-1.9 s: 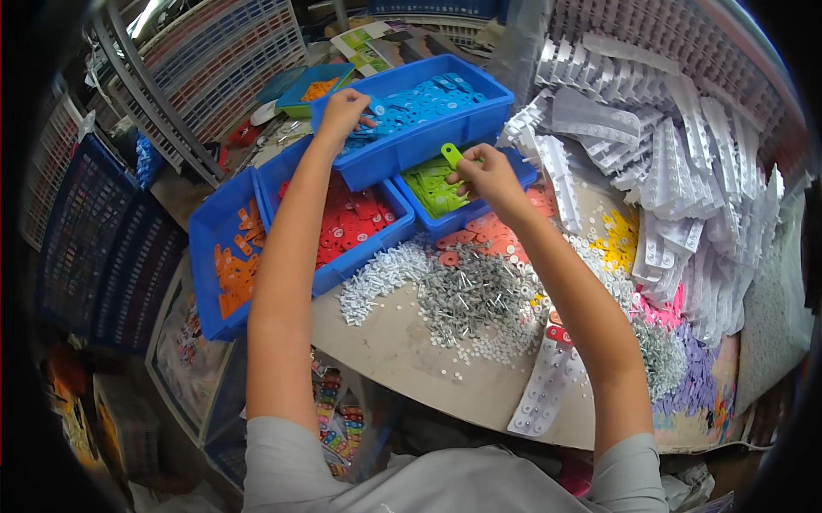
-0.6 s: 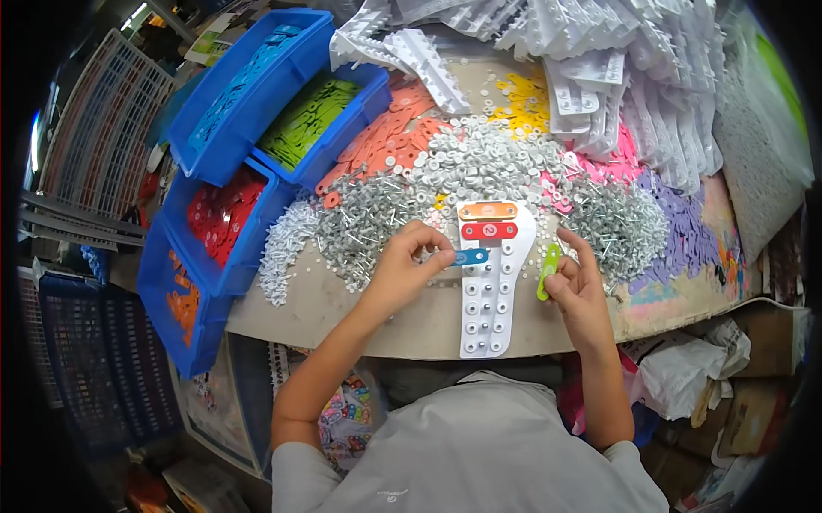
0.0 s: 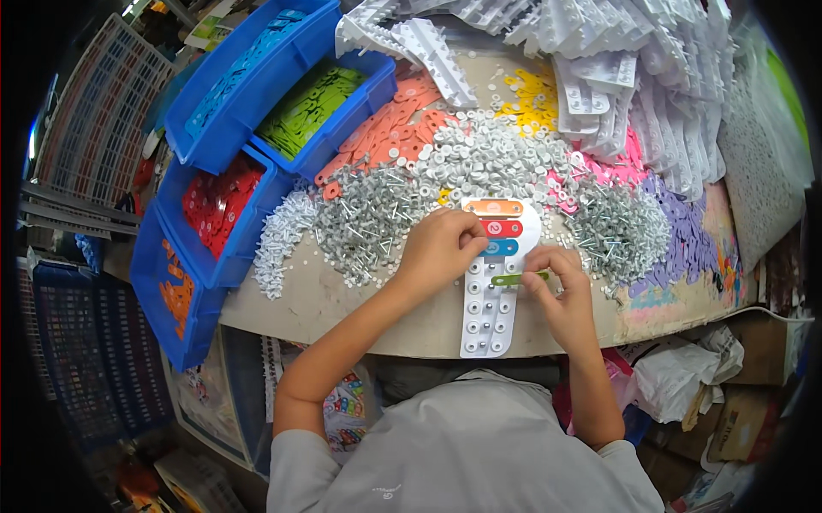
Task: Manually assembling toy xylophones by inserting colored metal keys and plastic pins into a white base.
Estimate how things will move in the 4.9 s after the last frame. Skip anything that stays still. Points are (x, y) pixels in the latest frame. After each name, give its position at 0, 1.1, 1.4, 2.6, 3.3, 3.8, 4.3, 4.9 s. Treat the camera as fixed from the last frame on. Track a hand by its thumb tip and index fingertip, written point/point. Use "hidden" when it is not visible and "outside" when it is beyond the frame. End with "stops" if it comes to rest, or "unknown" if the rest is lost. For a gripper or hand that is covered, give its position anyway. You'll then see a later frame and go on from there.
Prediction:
green xylophone key: (519, 278) (494, 267) stops
salmon xylophone key: hidden hidden hidden (413, 159) (447, 259) (462, 275) (494, 287) (492, 286)
yellow xylophone key: hidden hidden hidden hidden (551, 251) (544, 288) (572, 288) (522, 326)
left hand: (481, 245)/(475, 242) (467, 243)/(453, 230) (387, 146)/(381, 141) (405, 161)/(422, 174) (461, 271)/(461, 262) (465, 282)/(469, 278) (499, 288)/(485, 284) (503, 334)/(502, 319)
right hand: (525, 280)/(530, 277) (512, 266)/(533, 253) (536, 241)/(547, 232) (514, 107)/(514, 100) (558, 258)/(551, 252) (556, 292)/(555, 288) (568, 304)/(572, 261) (504, 333)/(519, 325)

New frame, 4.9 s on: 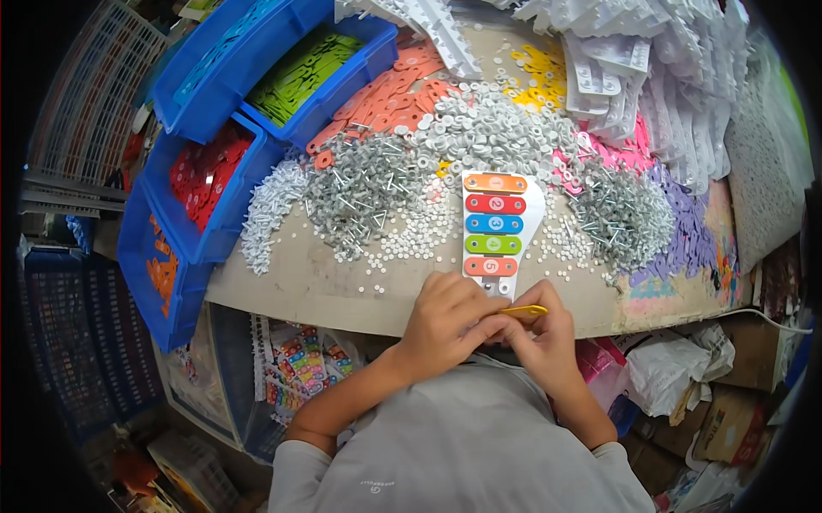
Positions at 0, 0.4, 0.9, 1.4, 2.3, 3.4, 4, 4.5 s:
salmon xylophone key: (491, 267) (491, 267) (491, 267) (487, 266) (725, 267) hidden hidden hidden
yellow xylophone key: (521, 310) (491, 319) (489, 289) stops
salmon xylophone key: hidden hidden hidden hidden hidden (423, 137) (494, 269) (487, 268)
left hand: (501, 317)/(500, 302) (475, 315)/(468, 312) (474, 284)/(455, 272) (470, 288)/(466, 267) (441, 264)/(444, 252) (411, 108)/(413, 105) (460, 261)/(448, 222) (473, 263)/(457, 218)
right hand: (501, 317)/(517, 309) (503, 318)/(503, 311) (502, 289)/(509, 287) (515, 276)/(519, 276) (727, 266)/(723, 265) (553, 268)/(553, 261) (499, 275)/(510, 266) (505, 265)/(518, 263)

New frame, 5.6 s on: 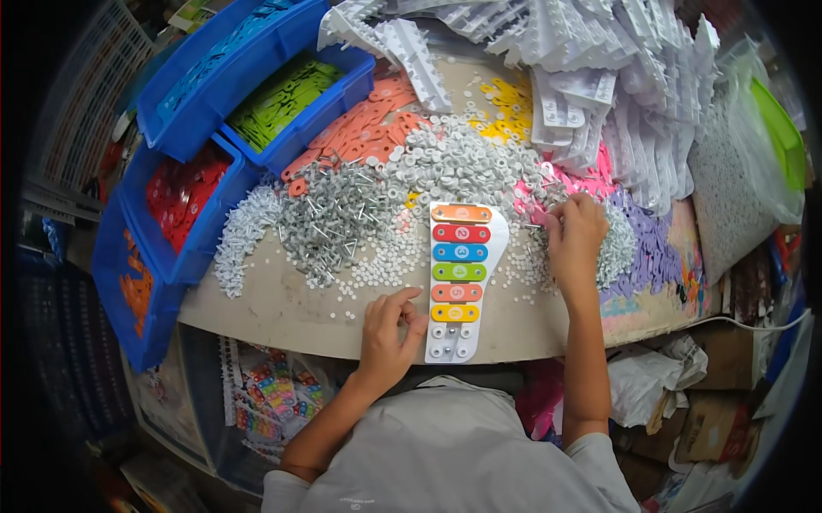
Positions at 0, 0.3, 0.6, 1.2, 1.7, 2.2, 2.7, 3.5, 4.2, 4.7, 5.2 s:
pink xylophone key: hidden (520, 263) (452, 337) (456, 330) stops
purple xylophone key: hidden hidden hidden hidden hidden (594, 315) (457, 363) (458, 351) stops
left hand: (424, 319)/(417, 292) (429, 324)/(424, 304) (437, 331)/(422, 309) (430, 342)/(411, 305) (441, 362)/(432, 320) (428, 357)/(412, 324) (442, 361)/(434, 331) (439, 342)/(428, 314) (253, 252)/(246, 249) (252, 251)/(247, 248) (305, 278)/(303, 270)
right hand: (553, 216)/(558, 214) (540, 268)/(541, 267) (475, 339)/(477, 333) (495, 321)/(514, 310) (607, 305)/(612, 290) (590, 324)/(600, 326) (465, 378)/(481, 360) (485, 342)/(498, 341) (502, 322)/(507, 331) (564, 308)/(563, 311) (606, 287)/(611, 282)

